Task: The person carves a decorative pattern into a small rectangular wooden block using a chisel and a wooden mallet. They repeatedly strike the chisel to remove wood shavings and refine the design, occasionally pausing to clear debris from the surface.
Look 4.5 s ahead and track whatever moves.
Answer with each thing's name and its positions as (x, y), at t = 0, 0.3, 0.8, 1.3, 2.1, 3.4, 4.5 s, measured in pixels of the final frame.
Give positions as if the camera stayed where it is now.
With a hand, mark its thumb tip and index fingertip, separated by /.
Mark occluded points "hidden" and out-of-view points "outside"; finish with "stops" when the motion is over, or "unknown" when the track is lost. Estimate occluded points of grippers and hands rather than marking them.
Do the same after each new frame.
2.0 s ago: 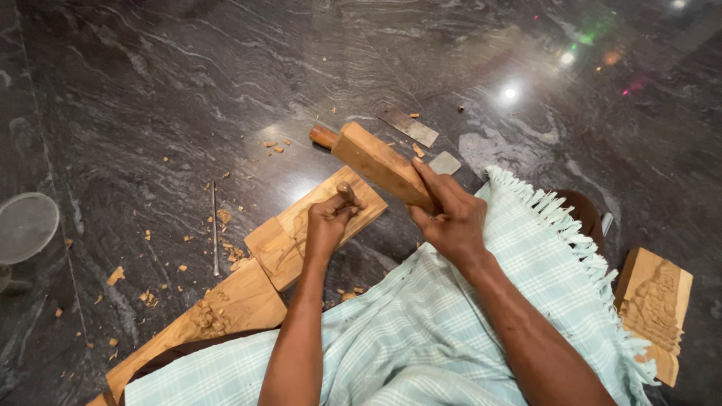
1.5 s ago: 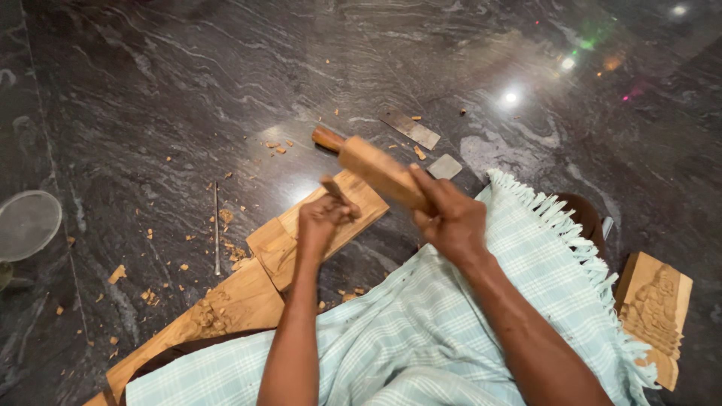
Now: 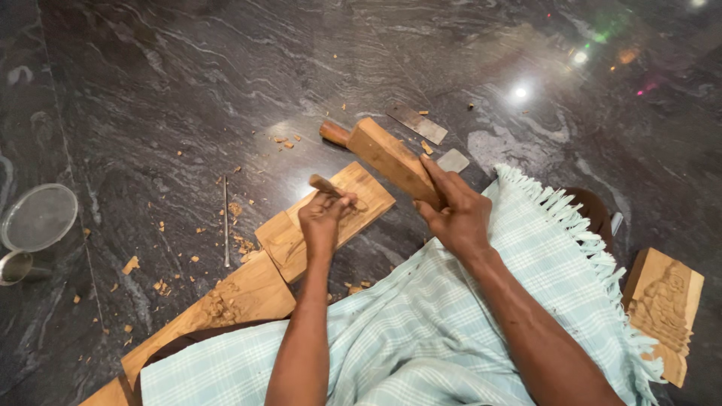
wooden block mallet: (398, 165) (390, 165) (381, 179) (399, 201) (413, 217) (387, 220) (397, 200)
small thin chisel with dark handle: (334, 192) (348, 193) (339, 196) (275, 208) (305, 256) (262, 270) hidden
left hand: (345, 199)/(346, 193) (357, 203)/(357, 199) (350, 205)/(352, 201) (291, 213)/(289, 208) (317, 262)/(319, 258) (269, 271)/(273, 264) (358, 272)/(364, 262)
right hand: (415, 205)/(423, 156) (410, 203)/(418, 158) (408, 212)/(408, 166) (398, 217)/(403, 192) (409, 232)/(434, 205) (386, 254)/(411, 203) (376, 268)/(371, 253)

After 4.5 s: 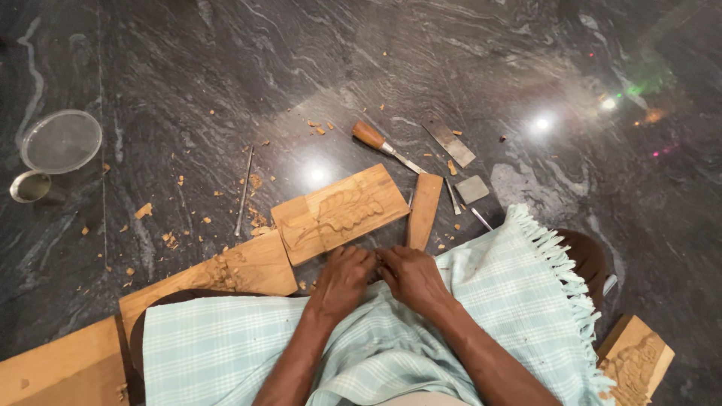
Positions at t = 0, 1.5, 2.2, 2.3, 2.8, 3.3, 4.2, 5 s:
large chisel with orange wooden handle: (386, 148) (386, 148) (372, 131) (365, 163) (448, 180) (442, 192) stops
left hand: (365, 270)/(373, 262) (281, 206)/(261, 186) (346, 179)/(310, 155) (369, 148)/(350, 139) (488, 177)/(481, 140) (478, 186)/(472, 168) (484, 178)/(466, 174) (471, 179)/(464, 173)
right hand: (383, 270)/(381, 256) (401, 207)/(399, 196) (390, 152)/(394, 144) (389, 179)/(390, 166) (546, 154)/(528, 158) (548, 154)/(526, 159) (547, 151)/(525, 158) (623, 99)/(536, 104)

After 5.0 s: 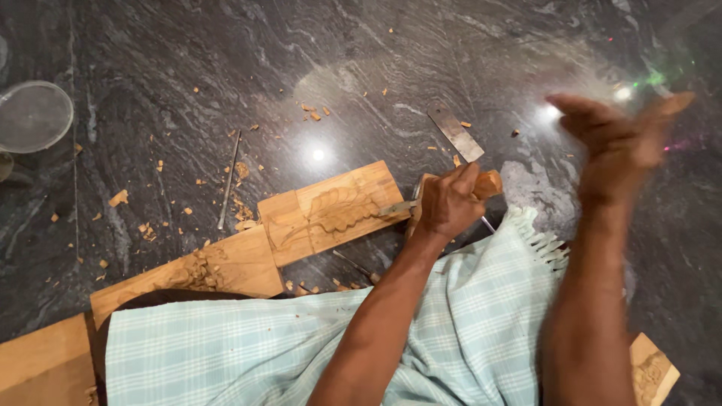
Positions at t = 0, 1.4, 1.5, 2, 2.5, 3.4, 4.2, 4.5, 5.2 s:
large chisel with orange wooden handle: (442, 197) (436, 195) (436, 192) (444, 184) (443, 193) (442, 194) (438, 188) (435, 183) (433, 181)
left hand: (483, 186)/(475, 180) (477, 177)/(470, 175) (474, 176)/(467, 176) (482, 173)/(472, 164) (481, 173)/(471, 179) (483, 175)/(477, 175) (474, 174)/(471, 169) (464, 166)/(460, 160) (463, 157)/(454, 156)
right hand: (683, 112)/(569, 108) (500, 118)/(453, 138) (502, 116)/(448, 143) (609, 123)/(536, 115) (659, 142)/(566, 130) (542, 105)/(474, 113) (532, 96)/(488, 99) (628, 52)/(535, 65) (551, 69)/(482, 86)

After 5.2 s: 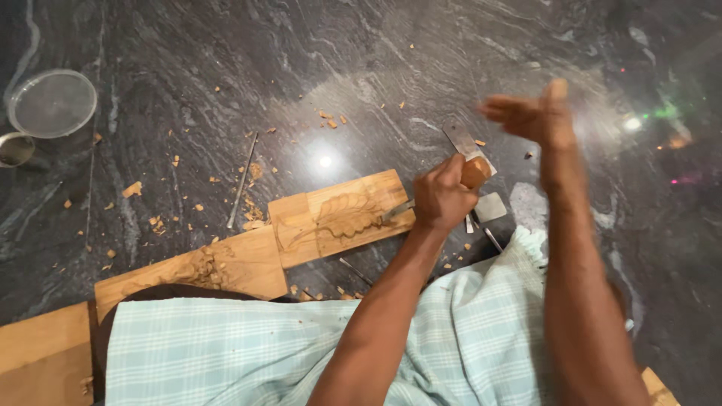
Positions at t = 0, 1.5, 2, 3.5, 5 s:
wooden block mallet: hidden hidden hidden (441, 245) (433, 257)
large chisel with orange wooden handle: (440, 192) (445, 194) (436, 196) (424, 182) (322, 240)
left hand: (471, 171)/(462, 169) (487, 182)/(474, 177) (476, 180)/(474, 173) (469, 147)/(464, 147) (358, 225)/(341, 215)
right hand: (563, 91)/(494, 103) (639, 128)/(551, 126) (588, 86)/(498, 108) (416, 111)/(426, 131) (401, 241)/(417, 214)

